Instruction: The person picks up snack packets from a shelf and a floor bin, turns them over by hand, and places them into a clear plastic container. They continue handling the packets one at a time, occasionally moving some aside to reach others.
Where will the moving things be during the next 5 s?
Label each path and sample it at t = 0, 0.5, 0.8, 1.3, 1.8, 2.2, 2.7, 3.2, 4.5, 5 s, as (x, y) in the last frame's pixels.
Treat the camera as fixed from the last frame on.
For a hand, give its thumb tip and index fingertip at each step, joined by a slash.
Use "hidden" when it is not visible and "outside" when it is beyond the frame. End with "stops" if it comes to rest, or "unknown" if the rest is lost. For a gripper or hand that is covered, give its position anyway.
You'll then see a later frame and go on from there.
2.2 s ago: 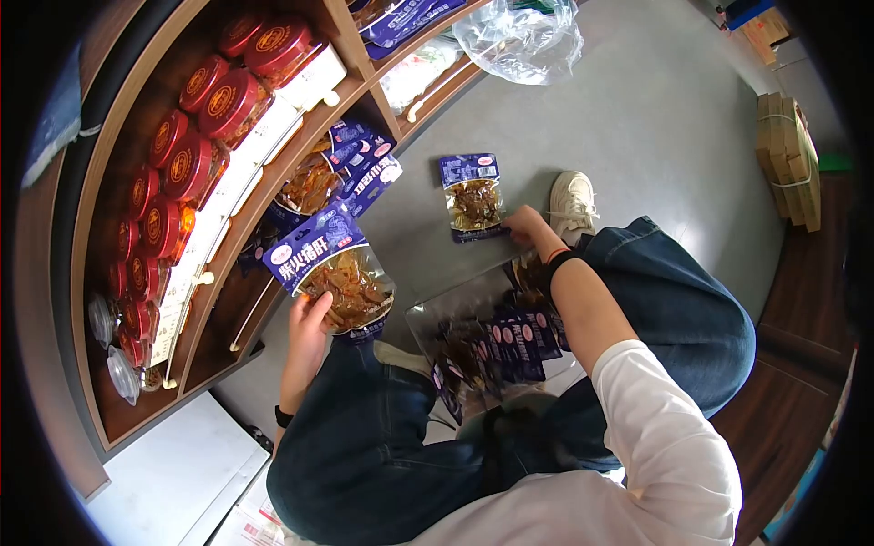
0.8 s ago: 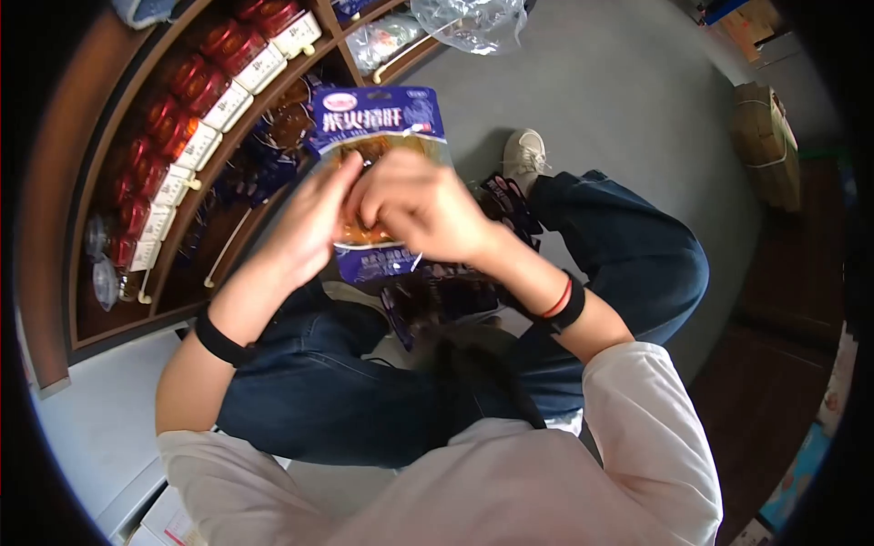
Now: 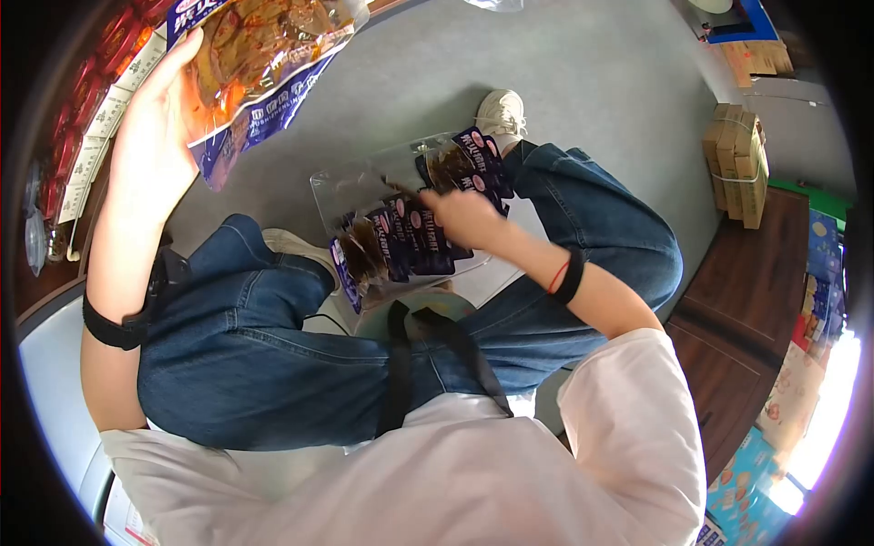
purple snack packet: (266, 61) (273, 77) (275, 84) (266, 88) (275, 87) (280, 88) (284, 84) (279, 75) (340, 227) (373, 129)
purple snack packet: (417, 199) (471, 154) (465, 153) (498, 139) (499, 157) (504, 180) (447, 165) (448, 163) hidden hidden
left hand: (192, 39)/(231, 23) (202, 46)/(241, 32) (209, 40)/(247, 28) (212, 36)/(253, 24) (227, 33)/(263, 18) (226, 35)/(262, 22) (225, 30)/(264, 18) (228, 27)/(267, 17) (361, 149)/(394, 154) (375, 163)/(397, 149)
right hand: (449, 224)/(427, 190) (510, 143)/(485, 130) (497, 136)/(475, 128) (531, 122)/(514, 120) (530, 144)/(513, 140) (497, 156)/(502, 150) (462, 146)/(467, 146) (420, 187)/(416, 179) (452, 134)/(445, 112) (559, 129)/(559, 96)

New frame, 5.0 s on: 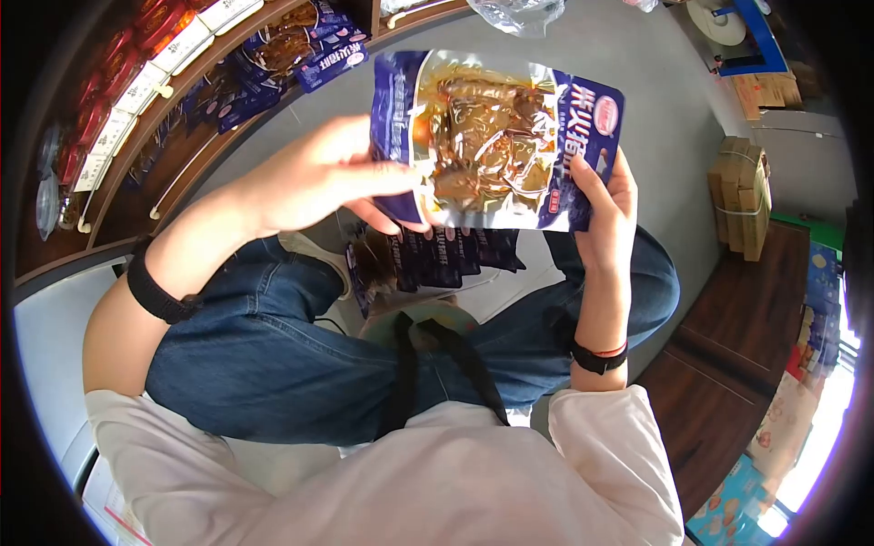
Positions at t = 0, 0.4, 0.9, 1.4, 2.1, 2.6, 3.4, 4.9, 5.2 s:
purple snack packet: (494, 142) (505, 136) (490, 183) (461, 190) (454, 185) stops
left hand: (417, 171)/(433, 161) (401, 148)/(405, 151) (375, 127)/(401, 117) (371, 120)/(396, 121) (363, 116)/(393, 129) (370, 114)/(394, 129) (374, 124)/(400, 133) (358, 87)/(390, 96) (228, 87)/(253, 90)
right hand: (576, 156)/(578, 127) (588, 183)/(583, 176) (536, 184)/(523, 170) (481, 204)/(476, 189) (479, 181)/(488, 173) (491, 164)/(498, 145) (501, 220)/(510, 214) (472, 236)/(467, 227) (470, 225)/(467, 210)

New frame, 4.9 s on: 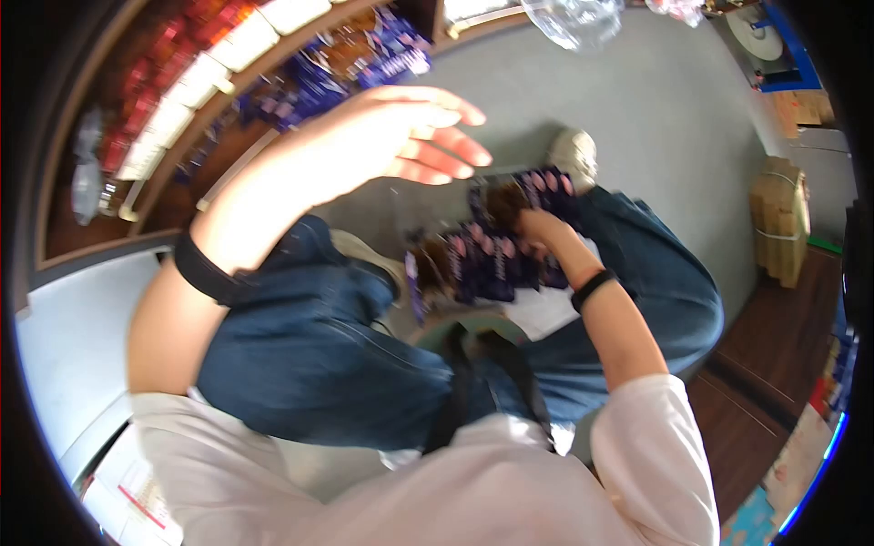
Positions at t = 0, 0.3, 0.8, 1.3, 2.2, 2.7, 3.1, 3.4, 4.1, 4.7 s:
purple snack packet: hidden hidden hidden hidden (544, 210) (524, 203) (558, 181) (572, 197) (566, 238) (557, 234)
purple snack packet: hidden hidden hidden hidden (500, 270) (456, 271) (464, 246) (416, 175) (424, 189) (427, 190)
left hand: (450, 107)/(478, 118) (303, 91)/(328, 96) (340, 68)/(337, 31) (323, 37)/(334, 11) (495, 176)/(524, 109) (445, 126)/(490, 175) (466, 198)/(476, 191) (398, 160)/(407, 155) (408, 173)/(416, 169) (412, 174)/(420, 168)
right hand: (527, 251)/(523, 242) (530, 242)/(526, 226) (438, 250)/(426, 238) (430, 246)/(420, 231) (579, 216)/(561, 156) (599, 156)/(574, 160) (624, 167)/(605, 182) (608, 191)/(609, 181) (587, 222)/(575, 208) (585, 235)/(580, 219)

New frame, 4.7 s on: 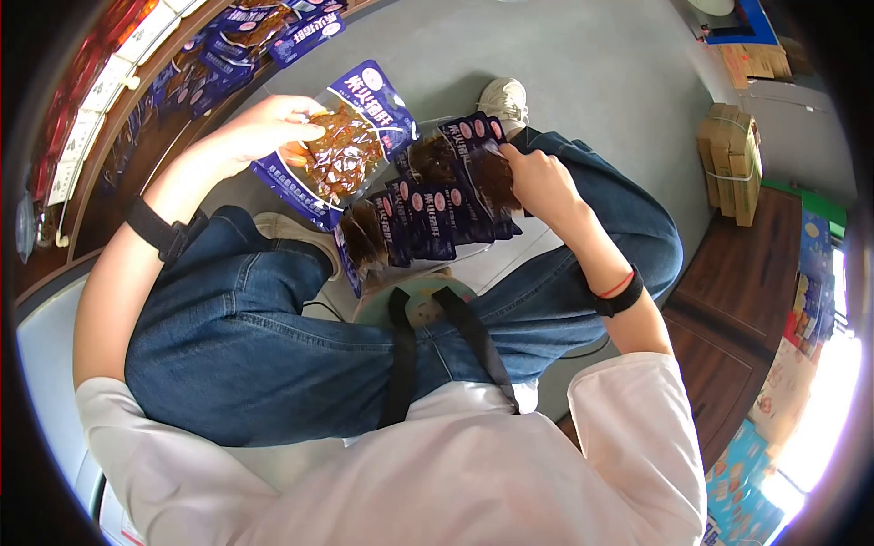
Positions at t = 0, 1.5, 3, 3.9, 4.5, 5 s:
purple snack packet: (489, 177) (447, 155) (427, 154) stops
right hand: (520, 175)/(513, 159) (474, 141)/(467, 128) (444, 193)/(431, 182) (424, 190)/(415, 182) (420, 200)/(408, 189) (439, 198)/(432, 191)

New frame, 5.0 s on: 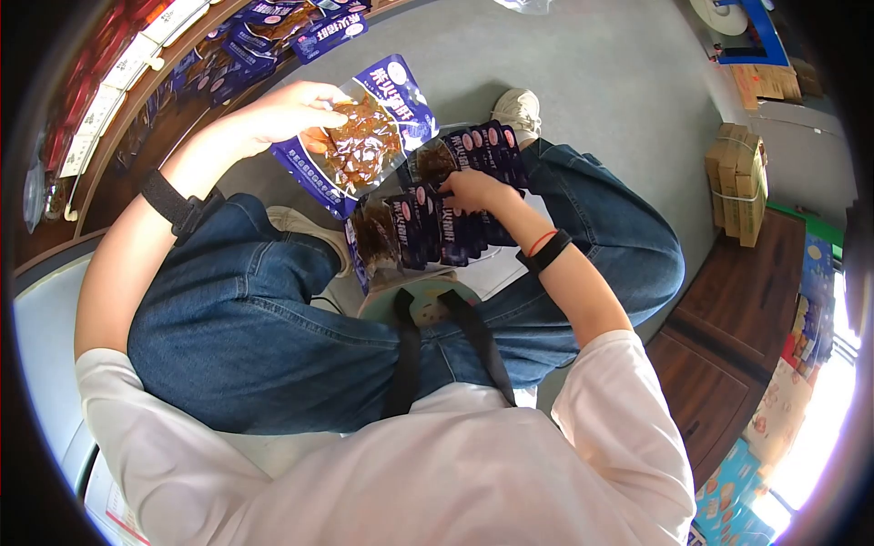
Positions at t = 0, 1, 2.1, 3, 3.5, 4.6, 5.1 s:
purple snack packet: (440, 160) (440, 160) (440, 160) (441, 162) (443, 161) (455, 154) (460, 156)
right hand: (450, 202)/(444, 195) (446, 194)/(434, 200) (416, 207)/(416, 192) (458, 161)/(452, 149) (504, 151)/(505, 147) (486, 139)/(497, 113) (416, 194)/(421, 179)

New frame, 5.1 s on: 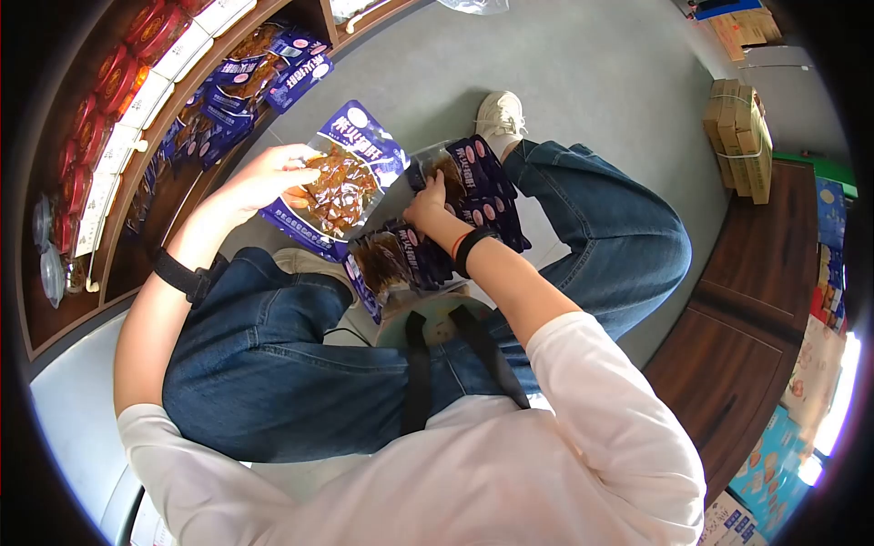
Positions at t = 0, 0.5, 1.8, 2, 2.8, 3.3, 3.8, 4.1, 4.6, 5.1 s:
purple snack packet: (445, 175) (418, 189) (418, 189) (418, 189) hidden hidden hidden hidden hidden hidden
purple snack packet: (336, 182) (343, 177) (483, 156) (474, 164) (433, 181) (428, 178) (431, 185) (446, 184) stops
purple snack packets: hidden hidden (243, 77) (243, 77) (243, 77) (243, 77) (243, 77) (243, 77) (250, 74) (362, 202)
left hand: (318, 175)/(326, 171) (320, 171)/(327, 168) (315, 160)/(322, 160) (316, 161)/(324, 162) (318, 165)/(326, 166) (300, 173)/(314, 164) (239, 152)/(245, 140) (231, 121)/(224, 86) (236, 90)/(248, 61) (300, 208)/(325, 194)
right hand: (412, 218)/(415, 201) (414, 104)/(404, 134) (520, 144)/(506, 132) (512, 150)/(506, 138) (451, 176)/(441, 167) (458, 180)/(458, 158) (406, 215)/(402, 207) (414, 194)/(421, 192) (366, 181)/(366, 179) (395, 109)/(385, 96)

